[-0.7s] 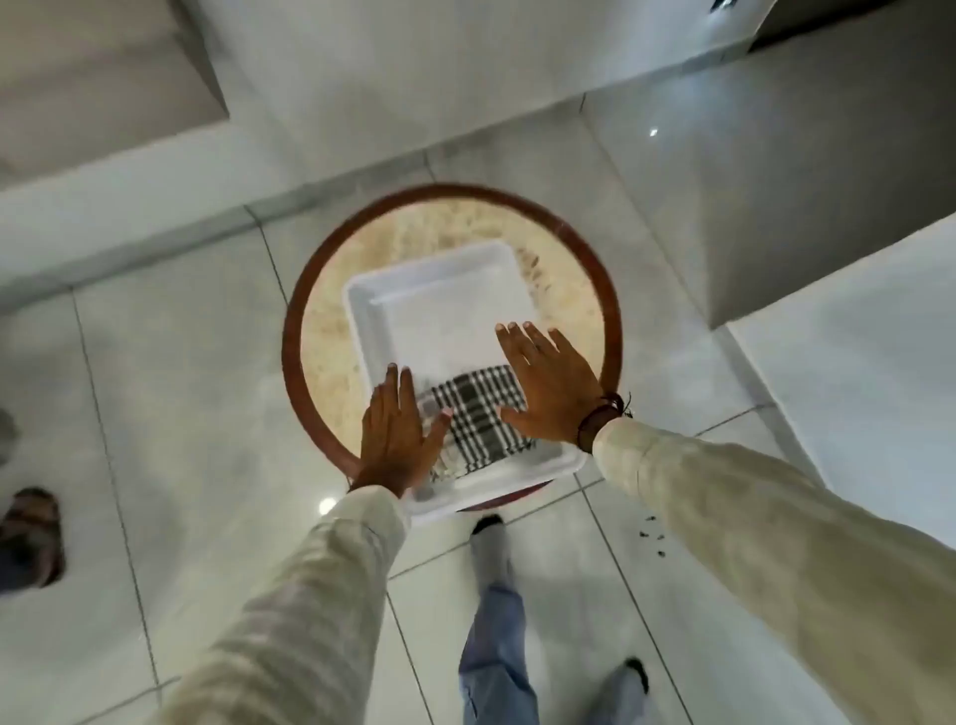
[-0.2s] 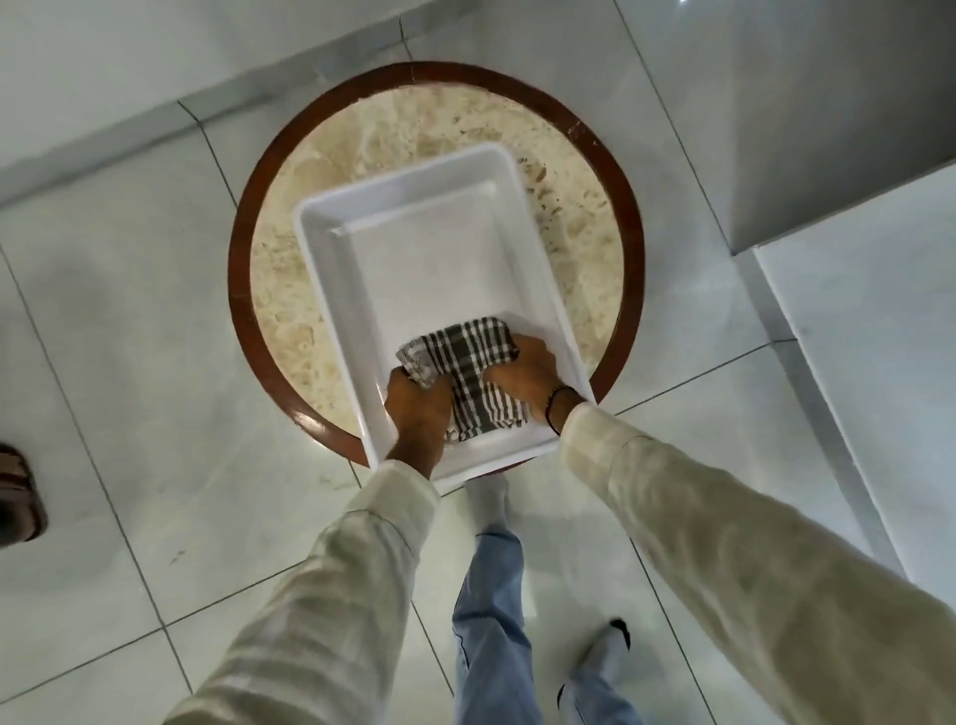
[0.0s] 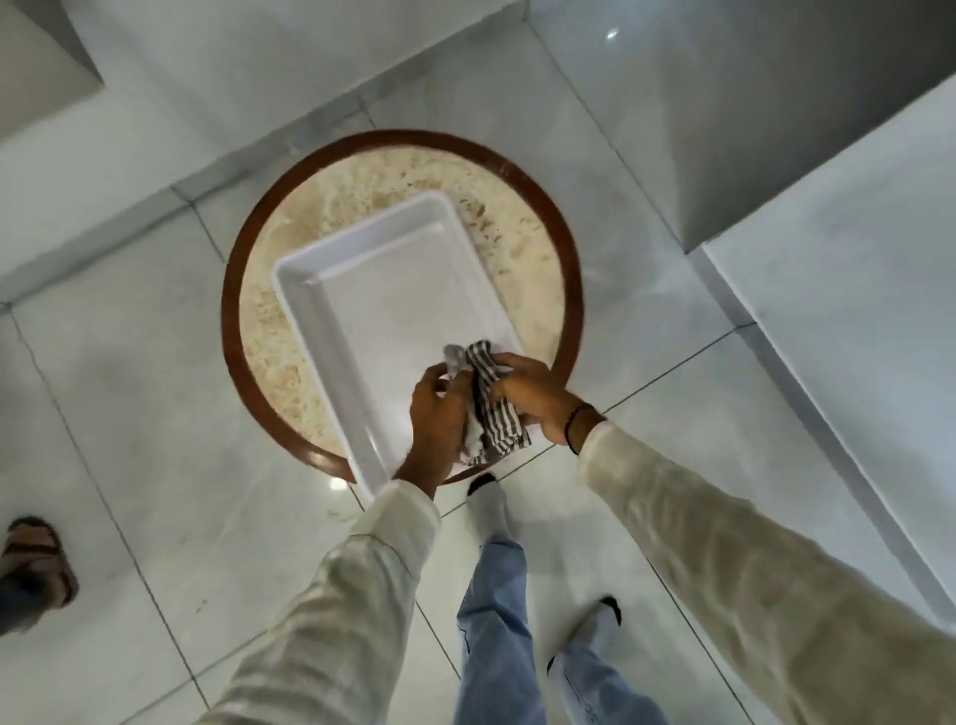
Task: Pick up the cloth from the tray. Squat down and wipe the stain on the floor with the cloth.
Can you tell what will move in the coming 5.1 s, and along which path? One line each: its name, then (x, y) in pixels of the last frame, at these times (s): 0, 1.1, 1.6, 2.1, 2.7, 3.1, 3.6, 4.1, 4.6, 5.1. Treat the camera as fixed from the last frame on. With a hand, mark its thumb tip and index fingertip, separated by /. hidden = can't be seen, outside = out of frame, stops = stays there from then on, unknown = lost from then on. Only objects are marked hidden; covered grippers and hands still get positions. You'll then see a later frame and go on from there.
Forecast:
black and white checkered cloth: (485, 401) (702, 528) (665, 510) (666, 509) (659, 496) (647, 494) (677, 499) (695, 470) (688, 509) (648, 498)
left hand: (466, 370)/(465, 376) (627, 475)/(634, 451) (609, 458)/(616, 434) stops
right hand: (494, 398)/(473, 366) (710, 525)/(711, 516) (632, 496)/(661, 485) (641, 504)/(660, 484) (631, 491)/(652, 472) (621, 498)/(633, 471) (660, 484)/(683, 475) (679, 460)/(697, 445) (674, 499)/(690, 486) (644, 483)/(655, 475)

